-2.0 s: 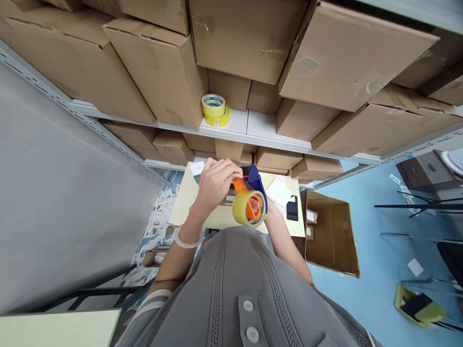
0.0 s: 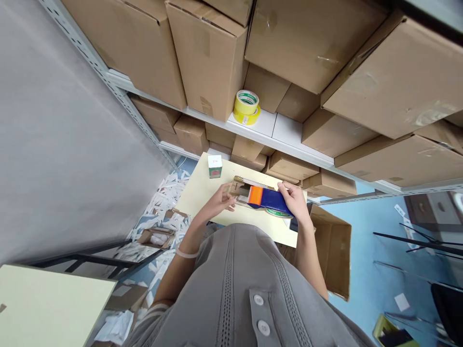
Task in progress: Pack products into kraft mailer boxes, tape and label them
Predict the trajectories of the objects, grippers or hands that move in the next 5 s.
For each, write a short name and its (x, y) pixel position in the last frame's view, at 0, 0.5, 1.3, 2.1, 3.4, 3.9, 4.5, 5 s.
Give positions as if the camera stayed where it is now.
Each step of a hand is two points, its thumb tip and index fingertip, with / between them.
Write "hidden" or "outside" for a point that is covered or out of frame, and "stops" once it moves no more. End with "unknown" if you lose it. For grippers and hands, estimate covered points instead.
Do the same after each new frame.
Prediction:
blue and orange tape dispenser: (268, 200) (268, 199) (260, 192) (255, 192) (253, 192) (254, 192) (280, 209) (278, 209)
kraft mailer box: (246, 192) (249, 192) (251, 193) (251, 194) (248, 193) (249, 196) (249, 200) (251, 201)
left hand: (238, 201)/(236, 188) (241, 186)/(243, 191) (241, 186)/(243, 187) (240, 186)/(241, 185) (223, 184)/(226, 188) (245, 178)/(243, 180) (240, 187)/(239, 187) (242, 188)/(241, 188)
right hand: (277, 185)/(284, 196) (281, 187)/(281, 198) (269, 181)/(270, 189) (262, 182)/(265, 187) (263, 182)/(264, 187) (261, 182)/(262, 187) (290, 200)/(291, 206) (281, 201)/(283, 204)

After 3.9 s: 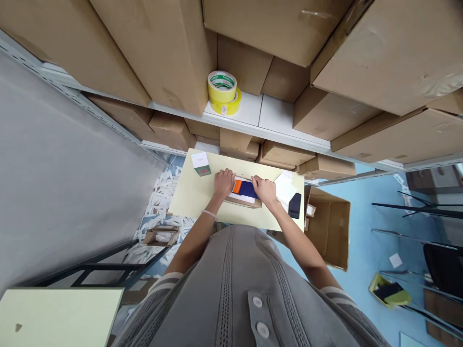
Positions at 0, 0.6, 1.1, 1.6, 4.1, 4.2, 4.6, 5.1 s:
blue and orange tape dispenser: (245, 189) (274, 203) (272, 201) (272, 214) (276, 215) stops
left hand: (235, 174)/(233, 175) (231, 184)/(231, 183) (233, 184)/(233, 184) (233, 184)/(232, 184) (225, 182)/(223, 181) (226, 184)/(222, 181) (231, 191)/(221, 178) (216, 195)/(216, 188)
right hand: (252, 178)/(254, 182) (285, 192)/(286, 197) (276, 193)/(278, 195) (285, 206)/(284, 212) (275, 194)/(264, 189) (271, 193)/(262, 189) unknown

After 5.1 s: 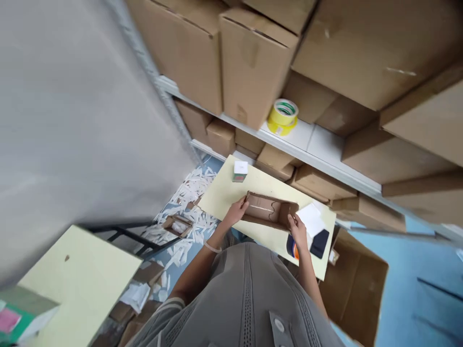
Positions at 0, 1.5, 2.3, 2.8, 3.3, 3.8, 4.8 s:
kraft mailer box: (269, 211) outside (56, 330) (49, 339) outside outside outside
left hand: (248, 202)/(248, 195) outside outside outside outside unknown
right hand: (289, 215)/(287, 212) (32, 343)/(76, 314) (57, 313)/(88, 294) unknown

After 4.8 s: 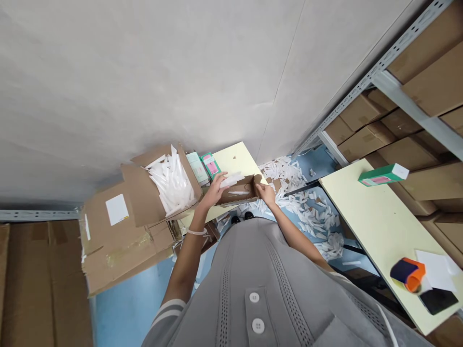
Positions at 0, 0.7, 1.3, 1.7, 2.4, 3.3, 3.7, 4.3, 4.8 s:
kraft mailer box: (241, 190) (239, 190) (240, 190) (237, 191) (237, 192) (237, 193) (234, 199) (259, 198) (359, 218)
bunch of white packing strips: (231, 180) (234, 182) (236, 194) (236, 194) (236, 194) (236, 194) (235, 198) (259, 198) (356, 215)
folded white packing strip: hidden hidden hidden hidden (152, 187) (235, 194) hidden hidden hidden
left hand: (228, 186)/(231, 181) (230, 188)/(233, 183) (226, 185)/(227, 176) (177, 209)/(173, 206) (153, 193)/(154, 192) (231, 197)/(231, 190) (221, 208)/(218, 199) (242, 205)/(239, 192) (336, 214)/(334, 198)
right hand: (257, 185)/(256, 191) (256, 184)/(257, 192) (256, 184)/(257, 191) (255, 184)/(256, 192) (255, 185)/(257, 193) (256, 188)/(258, 197) (257, 193)/(259, 202) (287, 199)/(286, 211) (394, 236)/(378, 242)

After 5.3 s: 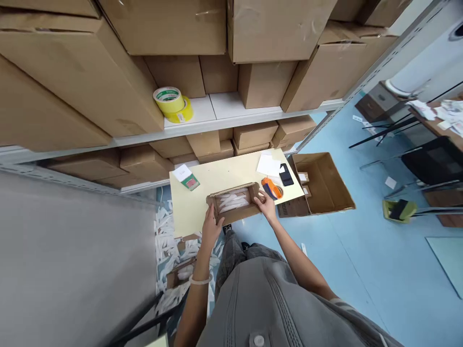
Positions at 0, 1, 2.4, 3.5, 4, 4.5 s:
kraft mailer box: (234, 203) (235, 182) (233, 184) (238, 174) (238, 174) (234, 173)
green and pink product box: (187, 177) (187, 177) (189, 177) (221, 191) (240, 186) (232, 175)
bunch of white packing strips: (234, 202) (234, 183) (234, 183) hidden hidden hidden
left hand: (223, 217)/(212, 203) (228, 189)/(224, 178) (192, 178)/(188, 164) (205, 192)/(189, 186) (226, 190)/(219, 186) (218, 187)/(212, 178)
right hand: (256, 197)/(258, 192) (244, 185)/(240, 173) (244, 188)/(244, 168) (241, 185)/(237, 181) (257, 178)/(255, 176) (256, 174)/(255, 167)

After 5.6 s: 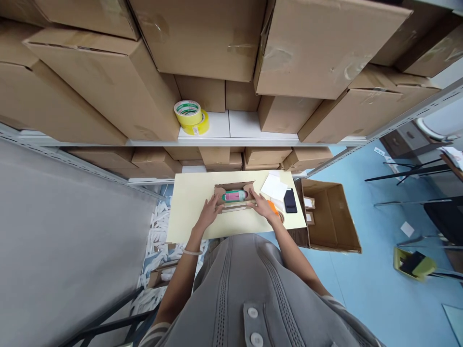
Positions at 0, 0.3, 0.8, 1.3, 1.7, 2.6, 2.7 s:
left hand: (222, 206)/(220, 194) (218, 198)/(216, 189) (216, 198)/(214, 186) (231, 203)/(229, 189) (240, 205)/(237, 191) stops
right hand: (247, 204)/(248, 189) (252, 196)/(252, 185) (253, 196)/(253, 182) (252, 199)/(252, 190) (251, 203)/(251, 194) (291, 240)/(287, 236) (288, 230)/(284, 226)

